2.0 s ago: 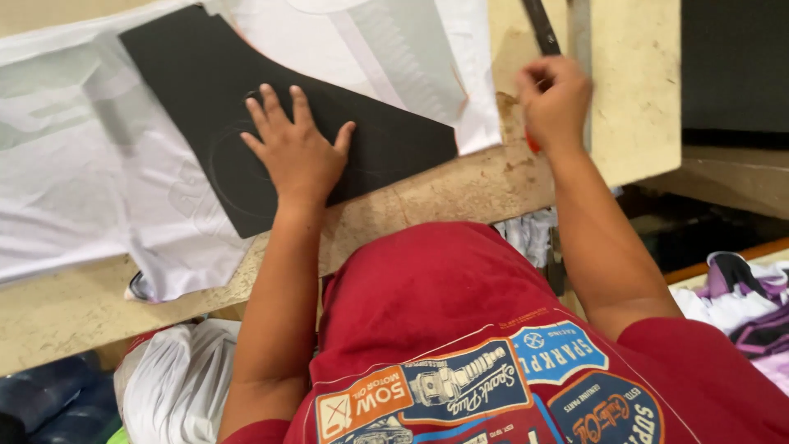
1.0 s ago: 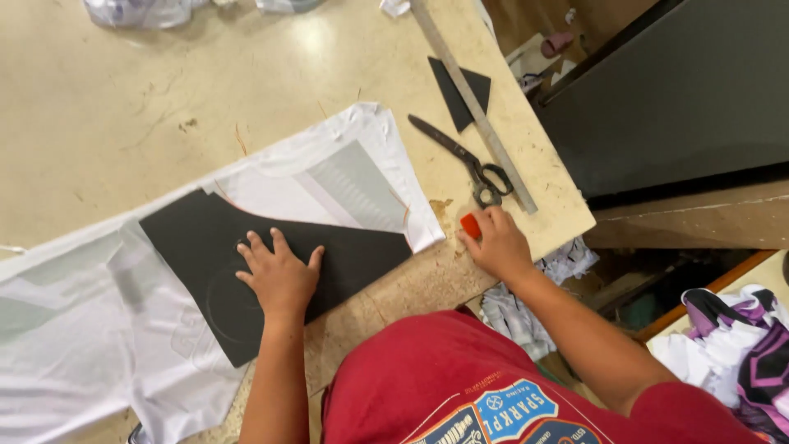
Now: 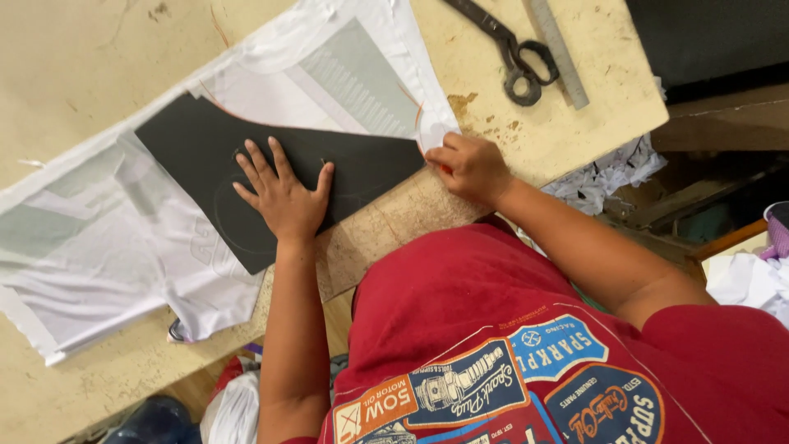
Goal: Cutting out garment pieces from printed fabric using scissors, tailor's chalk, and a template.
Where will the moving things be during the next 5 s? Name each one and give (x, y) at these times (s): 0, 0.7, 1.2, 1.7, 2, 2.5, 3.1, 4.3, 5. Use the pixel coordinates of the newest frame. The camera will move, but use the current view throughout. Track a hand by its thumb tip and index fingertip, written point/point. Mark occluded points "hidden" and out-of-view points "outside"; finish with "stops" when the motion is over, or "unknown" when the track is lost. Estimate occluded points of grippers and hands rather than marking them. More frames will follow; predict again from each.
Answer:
orange tailor's chalk: (443, 166) (399, 130) (363, 100) (234, 99) (226, 109) (281, 120) (495, 131) hidden (480, 142)
large black curved pattern template: (259, 166) (259, 166) (259, 166) (259, 166) (259, 166) (259, 166) (259, 166) (264, 173) (243, 184)
left hand: (333, 168)/(272, 141) (331, 166)/(275, 146) (332, 166)/(270, 143) (333, 166)/(272, 144) (328, 164)/(267, 145) (332, 168)/(270, 145) (328, 162)/(269, 140) (248, 218)/(192, 222) (185, 235)/(178, 232)
right hand: (432, 165)/(431, 161) (433, 180)/(429, 161) (368, 118)/(347, 102) (245, 103)/(230, 92) (235, 107)/(219, 100) (281, 123)/(272, 108) (503, 131)/(497, 131) (453, 158)/(469, 153) (425, 161)/(453, 176)

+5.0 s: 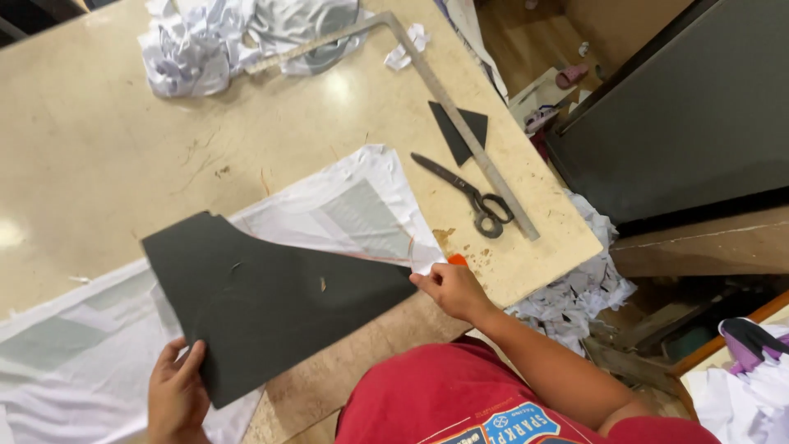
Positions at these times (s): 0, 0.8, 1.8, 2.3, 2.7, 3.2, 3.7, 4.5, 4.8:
large black tailor's scissors: (469, 191) (469, 191) (469, 186) (479, 240) (474, 339) (439, 320) (437, 316) (432, 306) (431, 308)
large black curved pattern template: (259, 296) (357, 60) hidden hidden hidden hidden hidden hidden hidden
left hand: (199, 342)/(192, 340) (394, 298)/(392, 286) (392, 284)/(388, 285) (395, 287)/(393, 288) (396, 287)/(391, 286) (398, 287)/(395, 288) (390, 290)/(396, 289) stops
right hand: (411, 278)/(435, 290) (434, 87)/(438, 83) (493, 217)/(489, 198) (482, 289)/(492, 278) (482, 385)/(495, 385) (434, 358)/(452, 362) (432, 357)/(450, 362) (427, 350)/(444, 352) (421, 347)/(437, 351)

